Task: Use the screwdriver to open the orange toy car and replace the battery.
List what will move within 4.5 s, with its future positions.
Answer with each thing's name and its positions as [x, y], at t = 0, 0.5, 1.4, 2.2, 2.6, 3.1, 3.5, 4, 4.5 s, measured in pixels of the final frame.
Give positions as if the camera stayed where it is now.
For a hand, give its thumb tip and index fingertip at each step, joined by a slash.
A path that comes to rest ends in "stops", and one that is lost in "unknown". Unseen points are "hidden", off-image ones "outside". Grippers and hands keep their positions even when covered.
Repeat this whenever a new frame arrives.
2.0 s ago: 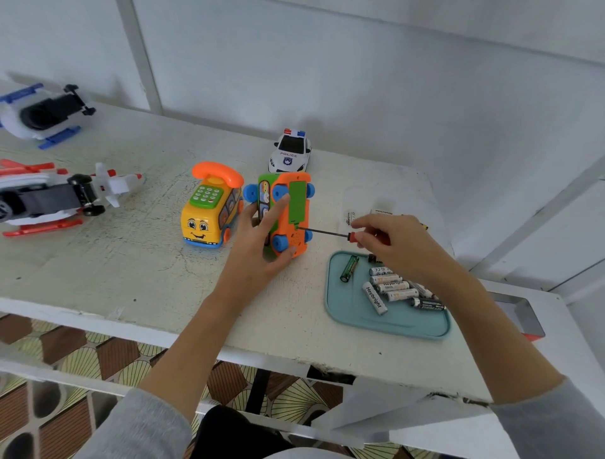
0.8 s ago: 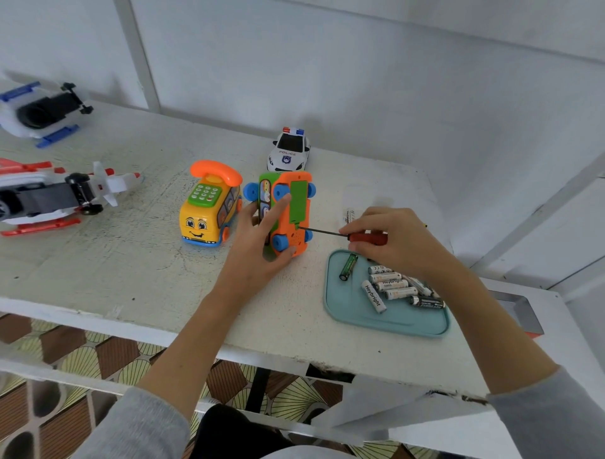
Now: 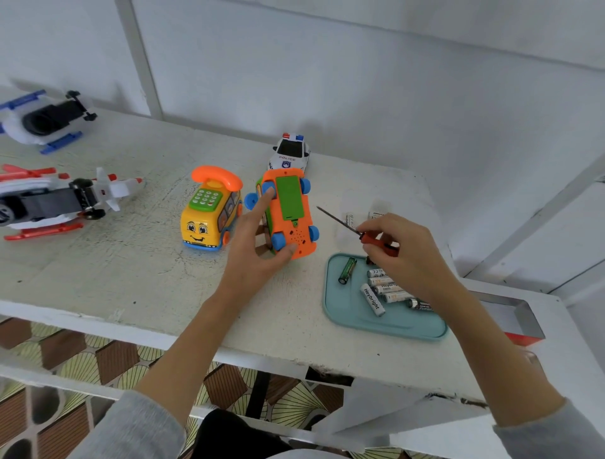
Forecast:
red-handled screwdriver: [361, 236] [346, 254] [337, 251] [326, 253] [323, 253] [321, 254] [319, 254] [321, 254] [334, 245]
right hand: [367, 243]/[354, 230] [355, 260]/[334, 248] [342, 258]/[329, 252] [328, 257]/[319, 254] [326, 259]/[317, 256] [324, 259]/[315, 255] [320, 259]/[313, 254] [321, 258]/[314, 253] [336, 249]/[326, 244]

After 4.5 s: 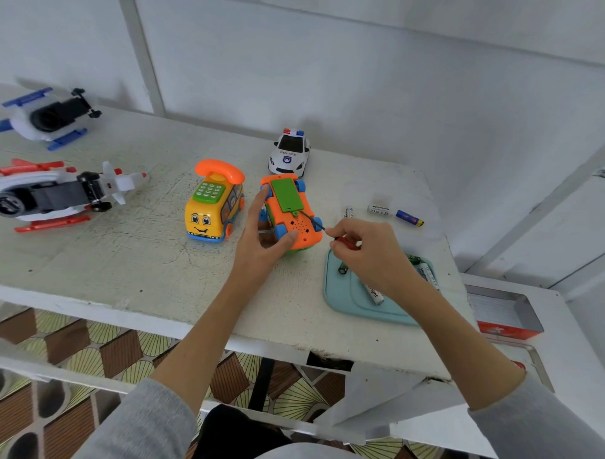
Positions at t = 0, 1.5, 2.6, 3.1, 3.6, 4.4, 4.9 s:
red-handled screwdriver: [334, 235] [327, 241] [338, 249] [345, 246] [348, 247] [361, 236] [359, 228]
green battery cover: [287, 196] [287, 194] [287, 193] [299, 197] [302, 199] [309, 205] [309, 204]
left hand: [295, 228]/[267, 185] [295, 228]/[267, 186] [297, 232]/[269, 186] [303, 239]/[280, 190] [304, 242]/[284, 191] [304, 248]/[293, 199] [302, 246]/[291, 197]
right hand: [336, 239]/[326, 233] [329, 245]/[320, 243] [341, 255]/[330, 248] [347, 251]/[336, 244] [350, 255]/[339, 247] [372, 220]/[363, 226] [375, 202]/[366, 211]

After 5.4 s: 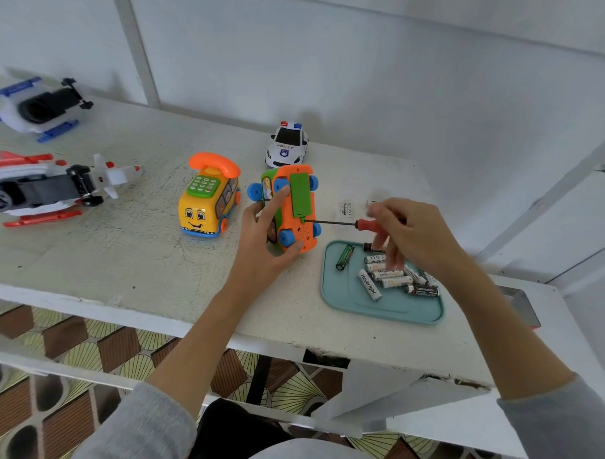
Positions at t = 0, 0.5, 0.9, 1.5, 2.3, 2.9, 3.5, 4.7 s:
orange toy car with blue wheels: [290, 207] [296, 212] [295, 211] [292, 207] [288, 203] [289, 203] [294, 204] [269, 156]
red-handled screwdriver: [355, 224] [362, 228] [366, 225] [340, 241] [327, 238] [327, 235] [338, 227] [334, 259]
green battery cover: [301, 195] [309, 201] [304, 197] [291, 190] [286, 188] [284, 186] [292, 187] [298, 247]
left hand: [300, 240]/[284, 187] [301, 246]/[289, 195] [306, 243]/[287, 189] [297, 230]/[270, 181] [295, 224]/[265, 179] [301, 217]/[264, 176] [299, 222]/[272, 176] [277, 185]/[246, 127]
right hand: [367, 209]/[364, 217] [372, 225]/[364, 224] [373, 223]/[359, 211] [344, 245]/[321, 228] [325, 243]/[313, 228] [324, 238]/[313, 221] [332, 227]/[322, 214] [325, 256]/[308, 242]

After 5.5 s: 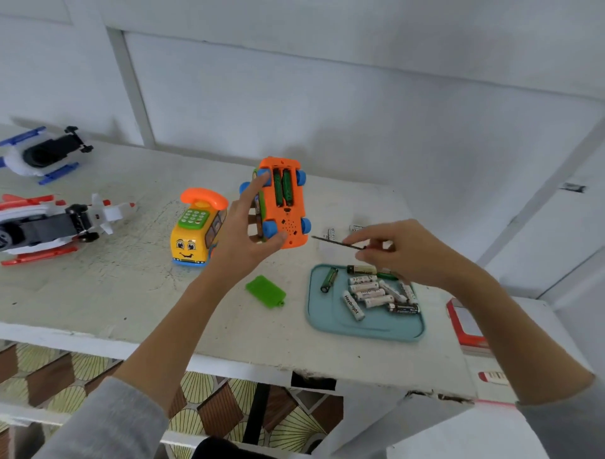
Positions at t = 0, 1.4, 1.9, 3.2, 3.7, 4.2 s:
orange toy car with blue wheels: [280, 202] [363, 182] [367, 181] [359, 183] [366, 187] [367, 179]
red-handled screwdriver: [361, 249] [421, 185] [417, 211] [412, 188] [415, 187] [420, 208]
green battery: [278, 187] [365, 187] [371, 182] [361, 176] [372, 188] [342, 236]
green battery: [288, 186] [377, 186] hidden hidden hidden hidden
left hand: [284, 231]/[267, 175] [346, 205]/[381, 167] [356, 200]/[384, 166] [344, 203]/[370, 157] [347, 206]/[383, 173] [352, 199]/[378, 162]
right hand: [356, 250]/[342, 241] [425, 186]/[415, 184] [415, 209]/[408, 207] [409, 186]/[403, 175] [414, 184]/[406, 177] [419, 207]/[407, 201]

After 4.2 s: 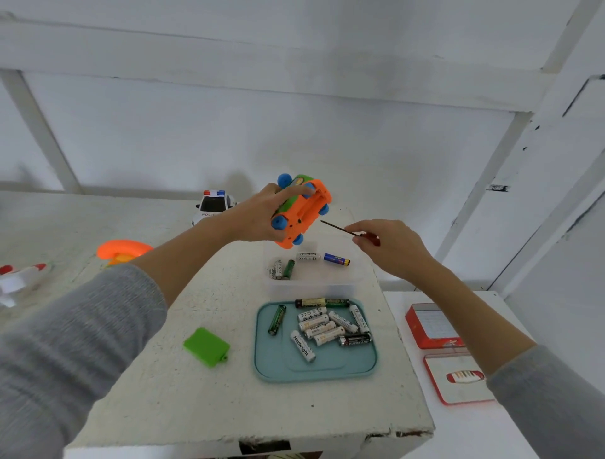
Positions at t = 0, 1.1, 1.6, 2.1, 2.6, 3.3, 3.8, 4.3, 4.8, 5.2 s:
orange toy car with blue wheels: [302, 210] [205, 267] stops
red-handled screwdriver: [356, 234] [221, 374] [223, 368] stops
white battery: [302, 345] [302, 345] [302, 345] [302, 345] [305, 345] [206, 254] stops
green and black battery: [277, 320] [277, 320] [277, 320] [277, 320] [277, 320] [277, 320] [277, 320] [277, 320] [283, 323] [242, 274]
left hand: [290, 232]/[310, 191] [212, 292]/[183, 244] [209, 295]/[180, 248] stops
right hand: [356, 233]/[345, 227] [231, 366]/[222, 364] [240, 351]/[220, 347] [312, 343]/[301, 333] [299, 352]/[290, 335] [201, 250]/[207, 239] [206, 256]/[210, 255] [281, 323]/[272, 315] [277, 333]/[271, 323] [249, 277]/[246, 266]

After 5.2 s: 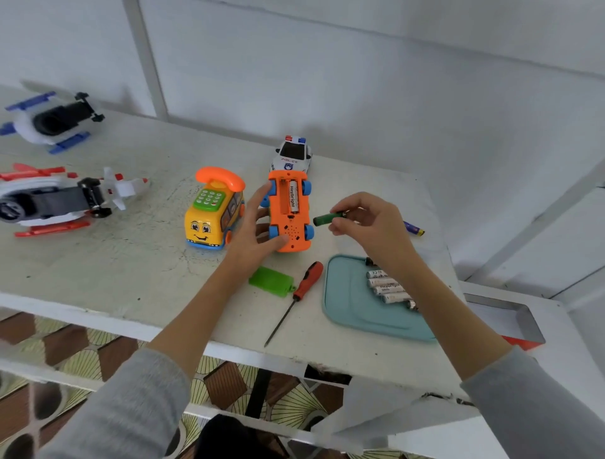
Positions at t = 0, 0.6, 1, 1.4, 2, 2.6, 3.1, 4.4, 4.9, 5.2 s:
green battery cover: [271, 281] [271, 281] [271, 281] [271, 281] [271, 281] [270, 281] [268, 280] [296, 197] [291, 192] [290, 192]
green and black battery: [328, 219] [286, 197] [283, 195] [282, 195] [282, 195] [280, 193] [276, 192] [281, 196] hidden hidden
right hand: [335, 223]/[335, 211] [291, 206]/[289, 192] [290, 207]/[287, 203] [288, 208]/[285, 203] [287, 204]/[285, 207] [290, 277]/[286, 270] [276, 287]/[265, 267] [309, 212]/[305, 192] [304, 205]/[300, 189] [302, 204]/[299, 187]

